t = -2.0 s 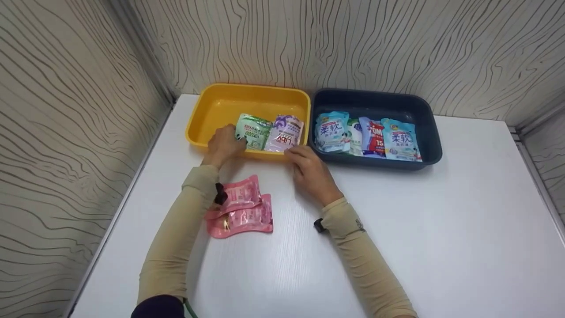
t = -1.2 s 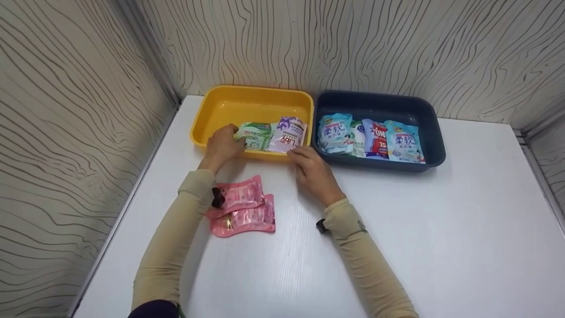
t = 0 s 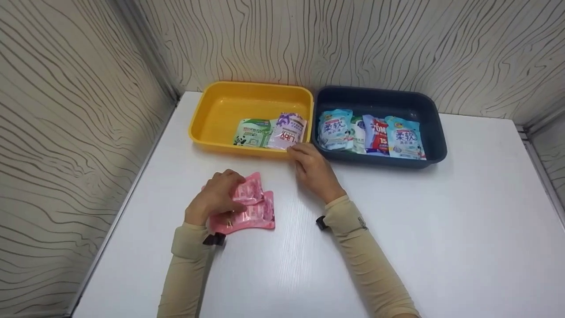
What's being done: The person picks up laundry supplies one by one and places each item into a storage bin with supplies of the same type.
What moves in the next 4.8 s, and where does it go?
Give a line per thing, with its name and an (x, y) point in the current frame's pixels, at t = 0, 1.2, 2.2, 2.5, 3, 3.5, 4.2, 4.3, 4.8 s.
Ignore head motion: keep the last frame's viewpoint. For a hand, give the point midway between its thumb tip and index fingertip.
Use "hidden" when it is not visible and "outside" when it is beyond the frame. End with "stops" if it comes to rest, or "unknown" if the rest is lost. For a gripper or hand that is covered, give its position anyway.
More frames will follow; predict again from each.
pink detergent pouch: (242, 192) (236, 177) (223, 178) (221, 178) (220, 178) (214, 169) (220, 142) (223, 137) (225, 117)
left hand: (253, 202) (238, 184) (226, 191) (218, 186) (217, 184) (214, 178) (220, 152) (221, 148) (225, 132)

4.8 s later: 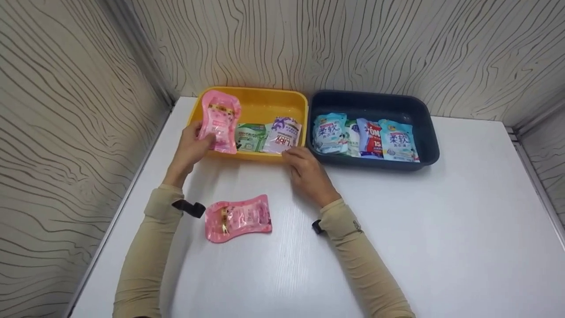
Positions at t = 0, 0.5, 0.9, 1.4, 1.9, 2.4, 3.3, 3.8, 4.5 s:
pink detergent pouch: (220, 122) (224, 119) (229, 123) (229, 127) (227, 132) stops
left hand: (220, 137) (224, 133) (230, 138) (228, 142) (225, 145) (226, 143) (269, 217) (270, 221) (265, 218)

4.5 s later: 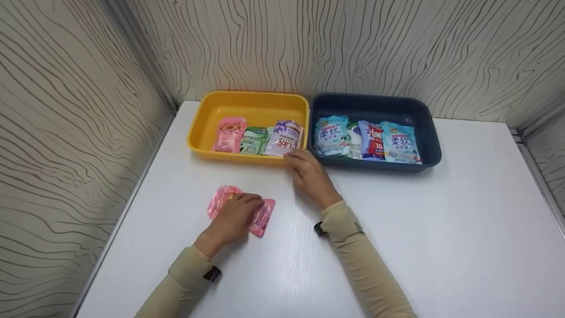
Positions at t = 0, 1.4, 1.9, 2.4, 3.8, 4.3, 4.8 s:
pink detergent pouch: (241, 210) (246, 209) (250, 210) (251, 208) (233, 148) (227, 127) (225, 119)
left hand: (267, 220) (245, 217) (250, 223) (249, 220) (235, 161) (228, 141) (223, 135)

